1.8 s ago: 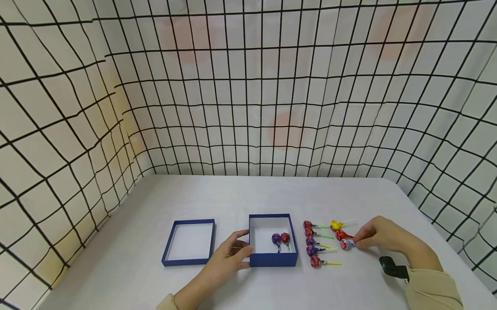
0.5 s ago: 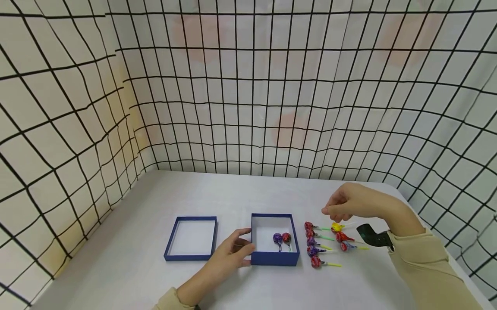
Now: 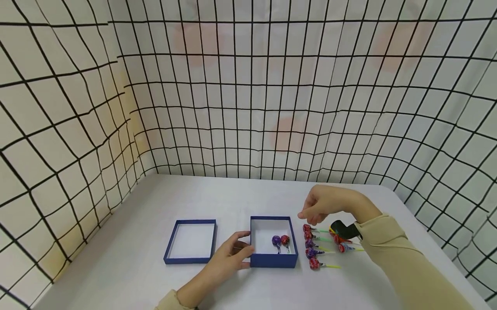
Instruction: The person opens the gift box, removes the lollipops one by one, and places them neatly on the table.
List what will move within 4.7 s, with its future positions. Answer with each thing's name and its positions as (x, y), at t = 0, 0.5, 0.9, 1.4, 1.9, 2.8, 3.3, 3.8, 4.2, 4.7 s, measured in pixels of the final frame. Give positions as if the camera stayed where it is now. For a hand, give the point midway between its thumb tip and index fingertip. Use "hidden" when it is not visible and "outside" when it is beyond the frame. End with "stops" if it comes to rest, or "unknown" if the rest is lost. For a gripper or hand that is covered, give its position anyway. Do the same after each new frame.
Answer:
purple lollipop: (277, 243) (277, 243) (277, 243) (273, 243) (270, 243) (267, 242) (267, 244) (264, 242) (264, 234) (269, 225)
right hand: (305, 220) (290, 234) (284, 239) (279, 239) (272, 240) (276, 245) (275, 245) (273, 243) (274, 236) (280, 228)

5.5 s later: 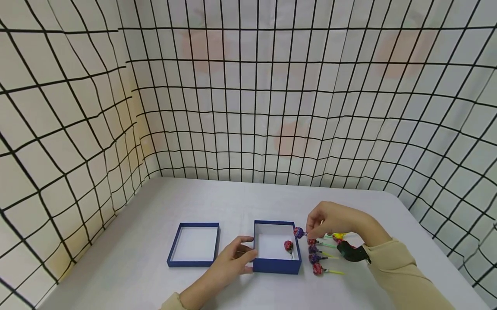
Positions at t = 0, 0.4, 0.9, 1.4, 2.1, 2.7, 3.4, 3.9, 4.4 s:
purple lollipop: (302, 233) (314, 236) (330, 242) (345, 254) (354, 263) stops
right hand: (311, 237) (323, 240) (338, 245) (354, 257) (364, 263) (362, 261) (364, 258) (364, 253) (360, 250)

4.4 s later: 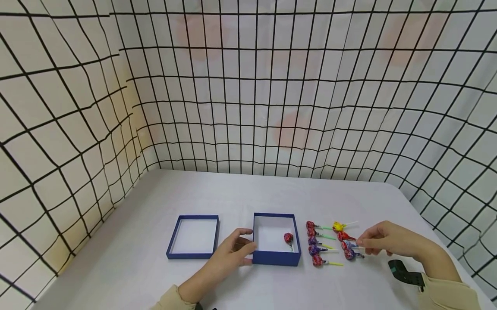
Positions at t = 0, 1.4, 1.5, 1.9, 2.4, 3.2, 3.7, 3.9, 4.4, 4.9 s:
dark red lollipop with green stick: (290, 240) (290, 240) (290, 240) (290, 240) (290, 240) (287, 241) (280, 239) (276, 242) (275, 242) (268, 237)
right hand: (360, 243) (307, 229) (304, 229) (295, 226) (286, 227) (275, 232) (269, 233) (272, 235) (281, 243) (277, 244)

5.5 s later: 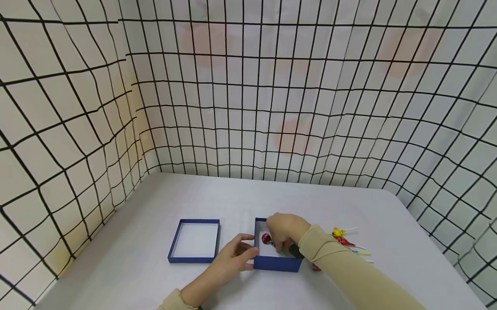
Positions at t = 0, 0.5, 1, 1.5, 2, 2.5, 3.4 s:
dark red lollipop with green stick: (269, 241) (265, 241) (265, 241) (269, 235) (285, 231) (318, 235) (358, 270)
right hand: (281, 248) (277, 246) (277, 244) (284, 236) (299, 234) (332, 240) (372, 271)

